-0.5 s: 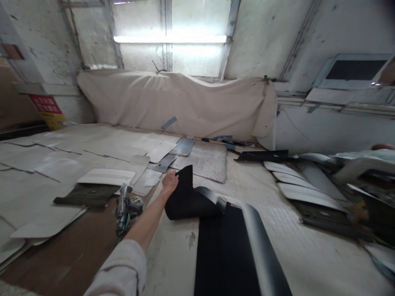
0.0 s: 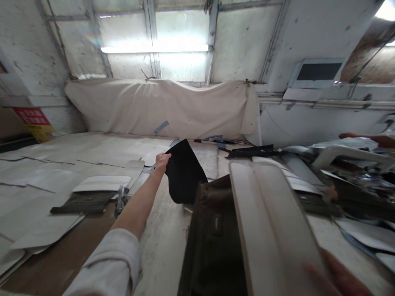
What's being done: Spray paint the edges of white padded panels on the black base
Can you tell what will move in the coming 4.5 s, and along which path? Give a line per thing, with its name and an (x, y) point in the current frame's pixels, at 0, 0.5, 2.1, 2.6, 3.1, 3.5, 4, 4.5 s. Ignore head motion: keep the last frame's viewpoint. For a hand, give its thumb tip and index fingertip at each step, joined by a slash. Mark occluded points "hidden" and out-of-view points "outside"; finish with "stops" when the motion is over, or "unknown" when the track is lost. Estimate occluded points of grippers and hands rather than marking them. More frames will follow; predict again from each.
white padded panel with olive fabric: hidden (213, 234) (223, 229) (223, 229) (223, 229) (221, 226) (231, 235) (231, 238)
black masking sheet with white overspray: (185, 175) (189, 161) (191, 163) (191, 164) (191, 165) (189, 163) (203, 191) (192, 253)
left hand: (171, 151)/(171, 156) (172, 140)/(171, 142) (177, 142)/(174, 144) unknown

